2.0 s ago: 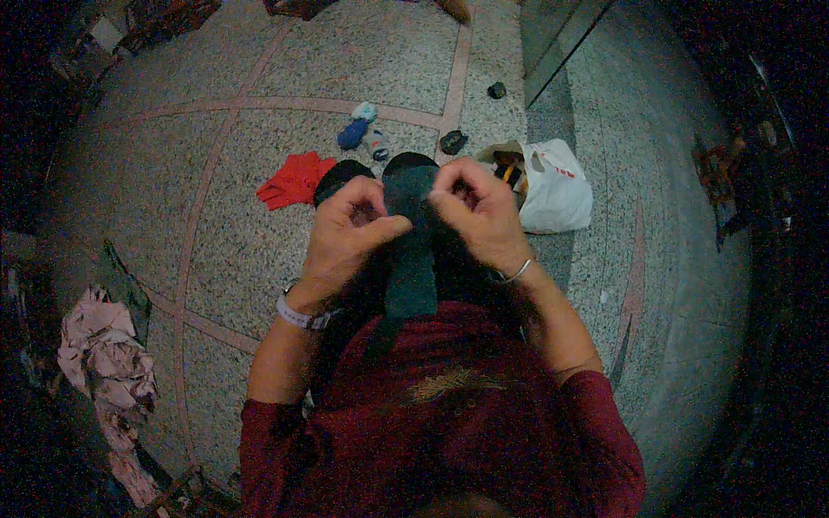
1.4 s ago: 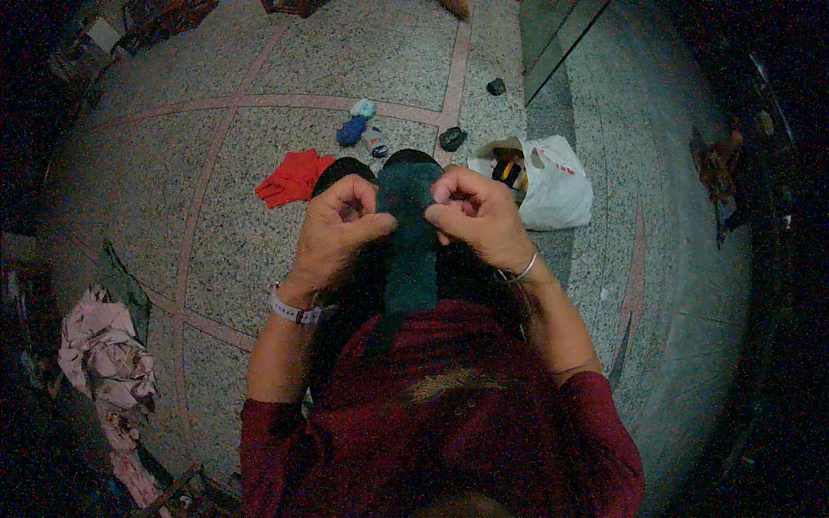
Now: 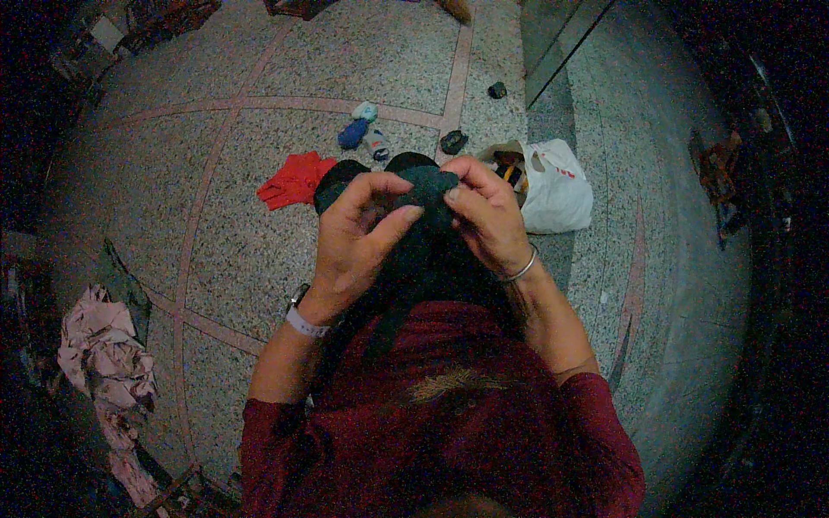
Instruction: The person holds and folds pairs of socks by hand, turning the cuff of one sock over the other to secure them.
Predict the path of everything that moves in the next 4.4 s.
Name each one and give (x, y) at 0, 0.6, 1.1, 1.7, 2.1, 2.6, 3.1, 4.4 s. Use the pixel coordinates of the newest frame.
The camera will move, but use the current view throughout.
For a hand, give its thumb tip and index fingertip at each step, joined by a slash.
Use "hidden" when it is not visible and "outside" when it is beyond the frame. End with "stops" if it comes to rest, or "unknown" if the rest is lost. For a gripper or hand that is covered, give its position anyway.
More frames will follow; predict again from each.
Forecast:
dark green sock: (425, 227) (418, 229) (422, 229) (449, 211) (449, 221) (386, 189) (370, 180) (344, 202)
dark green sock: (330, 197) (330, 197) (330, 197) (330, 197) (330, 197) (330, 197) (330, 197) (293, 214)
left hand: (411, 211)/(404, 191) (397, 202)/(386, 193) (412, 187)/(407, 182) (436, 233)/(418, 226) (429, 258)/(414, 259) (326, 200)/(329, 195) (302, 173)/(310, 182) (292, 199)/(287, 211)
right hand: (445, 194)/(436, 181) (443, 194)/(439, 186) (432, 187)/(431, 181) (461, 147)/(458, 143) (478, 159)/(481, 155) (451, 161)/(450, 164) (430, 155)/(434, 165) (405, 177)/(414, 190)

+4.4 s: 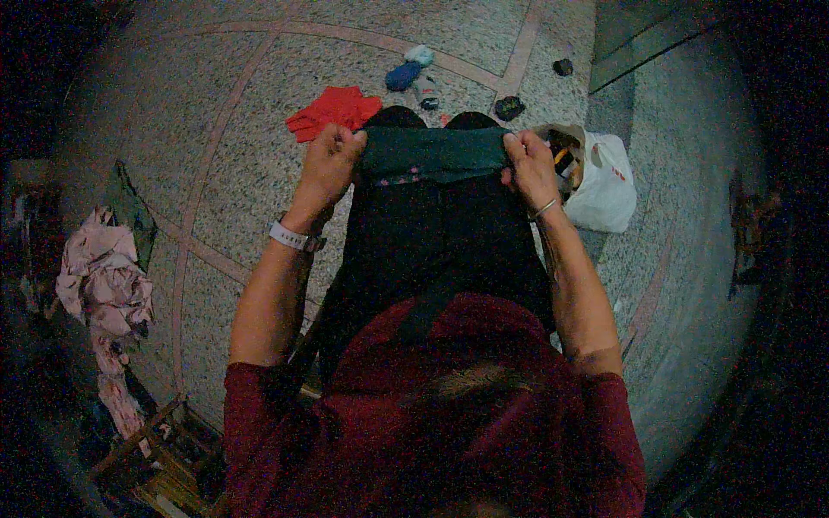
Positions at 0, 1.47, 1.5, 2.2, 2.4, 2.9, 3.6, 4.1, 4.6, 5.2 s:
dark green sock: (433, 150) (528, 189) (531, 189) (519, 195) (507, 194) (488, 195) (512, 183) (502, 175) (512, 172) (514, 190)
dark green sock: (425, 177) (551, 207) (553, 207) (536, 211) (526, 213) (503, 214) (535, 200) (526, 186) (536, 186) (538, 203)
left hand: (365, 136)/(354, 150) (509, 236)/(508, 177) (507, 236)/(511, 179) (523, 251)/(524, 197) (494, 192)/(483, 174) (448, 208)/(423, 190) (477, 206)/(484, 176) (503, 196)/(469, 149) (511, 214)/(505, 170) (515, 234)/(503, 181)
right hand: (508, 136)/(512, 151) (560, 161)/(566, 170) (563, 163)/(569, 171) (542, 178)/(548, 185) (542, 176)/(545, 179) (538, 175)/(538, 176) (543, 156)/(551, 156) (513, 198)/(524, 185) (514, 202)/(521, 185) (529, 198)/(529, 183)

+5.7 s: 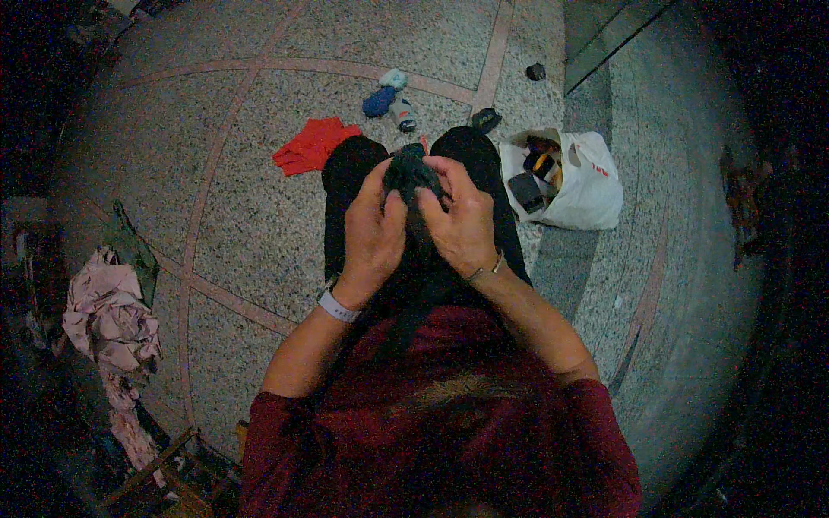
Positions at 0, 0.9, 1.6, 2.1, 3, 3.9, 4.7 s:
dark green sock: (411, 174) (419, 172) (410, 171) (406, 171) (412, 170) (415, 225) (399, 224)
dark green sock: (411, 179) (419, 178) (410, 176) (406, 176) (407, 159) (415, 225) (399, 224)
left hand: (397, 192)/(393, 163) (380, 192)/(388, 162) (409, 199)/(405, 165) (404, 201)/(404, 186) (395, 194)/(401, 180) (386, 194)/(388, 193) (419, 197)/(426, 186)
right hand: (422, 189)/(431, 162) (459, 164)/(469, 146) (423, 195)/(430, 162) (406, 207)/(422, 167) (440, 191)/(440, 168) (439, 232)/(414, 215) (410, 241)/(389, 206)

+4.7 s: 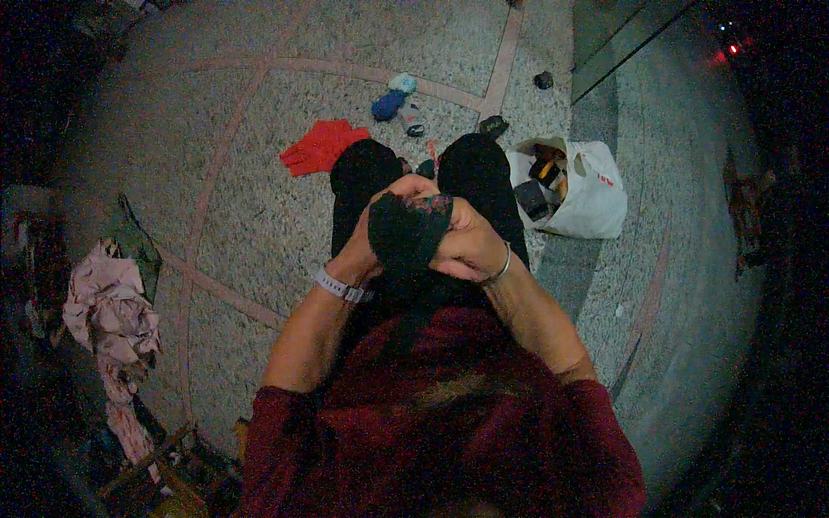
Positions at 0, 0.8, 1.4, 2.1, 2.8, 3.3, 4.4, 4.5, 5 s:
dark green sock: (408, 229) (436, 217) (435, 227) (425, 208) (367, 219) (373, 219) (376, 219) stops
dark green sock: (408, 229) (436, 217) (435, 227) (425, 208) (367, 219) (373, 219) (376, 219) stops
left hand: (428, 203)/(435, 193) (429, 207)/(446, 202) (452, 243)/(454, 213) (404, 228)/(385, 206) (334, 213)/(324, 215) (347, 216)/(337, 215) (358, 212)/(345, 202) stops
right hand: (419, 247)/(400, 212) (461, 222)/(435, 187) (463, 233)/(431, 198) (434, 230)/(416, 198) (397, 219)/(398, 202) (407, 216)/(413, 216) (393, 197)/(402, 200) (395, 194)/(402, 197) (414, 188)/(419, 188)

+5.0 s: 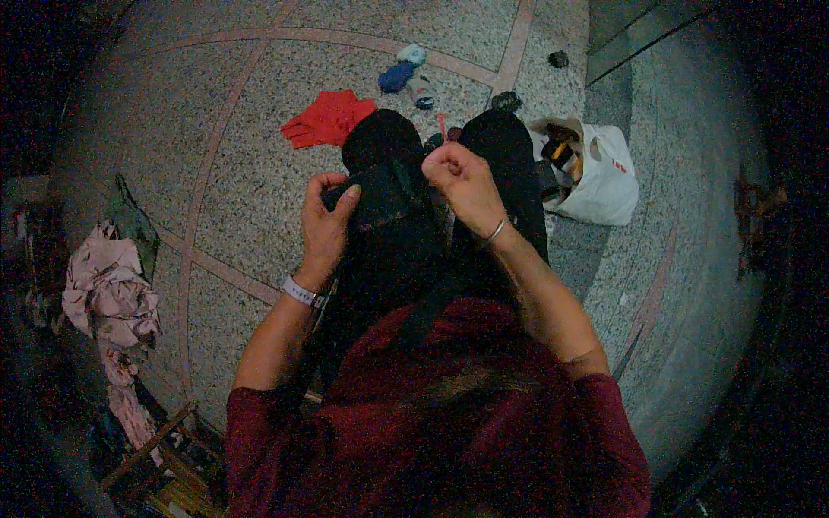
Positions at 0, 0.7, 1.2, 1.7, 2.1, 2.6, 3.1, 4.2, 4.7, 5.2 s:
dark green sock: (381, 197) (380, 196) (382, 194) (382, 195) (383, 199) (363, 207) (369, 197) (383, 198) (378, 207) (379, 206)
dark green sock: (381, 197) (380, 196) (382, 194) (382, 195) (383, 199) (363, 207) (369, 197) (383, 198) (378, 207) (379, 206)
left hand: (356, 191)/(344, 182) (360, 190)/(346, 179) (340, 187)/(323, 168) (377, 224)/(364, 176) (343, 191)/(352, 183) (335, 190)/(347, 187) (326, 185)/(331, 190) (351, 199)/(351, 198) (335, 188)/(348, 195) (335, 187)/(351, 191)
right hand: (421, 168)/(427, 169) (401, 170)/(410, 176) (410, 165)/(415, 135) (410, 199)/(396, 173) (409, 173)/(414, 180) (391, 186)/(389, 166) (411, 168)/(416, 168) (425, 168)/(427, 164) (431, 181)/(427, 172) (429, 181)/(425, 173)

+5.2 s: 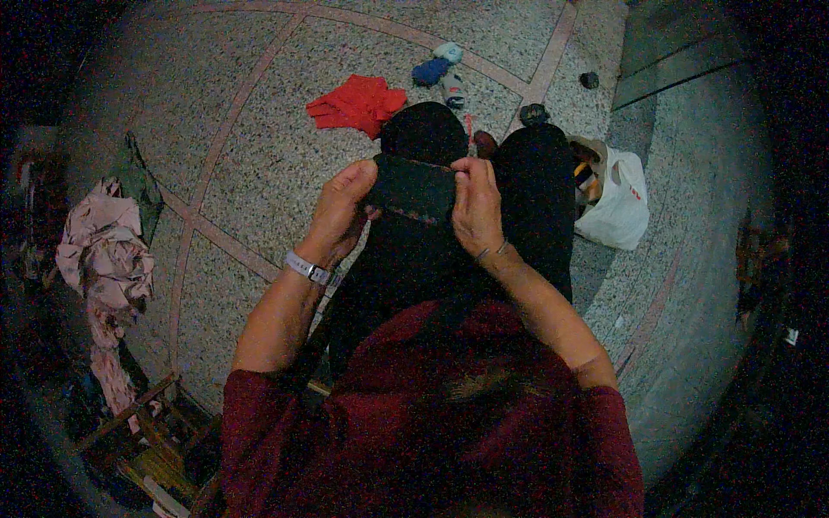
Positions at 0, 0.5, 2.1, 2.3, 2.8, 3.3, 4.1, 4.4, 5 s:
dark green sock: (413, 190) (420, 190) (420, 176) (421, 185) (428, 186) (436, 181) (420, 181) (423, 177) (423, 173)
dark green sock: (413, 190) (420, 190) (420, 176) (421, 185) (428, 186) (436, 181) (420, 181) (423, 177) (423, 173)
left hand: (369, 166)/(383, 172) (368, 163)/(384, 171) (374, 161)/(375, 147) (378, 173)/(377, 161) (433, 223)/(421, 163) (401, 168)/(411, 175) (387, 169)/(396, 177) (381, 158)/(393, 167) (400, 177)/(395, 172)
right hand: (462, 174)/(459, 165) (481, 162)/(462, 176) (469, 150)/(473, 144) (467, 158)/(470, 153) (438, 210)/(437, 161) (460, 152)/(460, 153) (452, 141)/(459, 152) (476, 134)/(463, 154) (448, 147)/(456, 162)

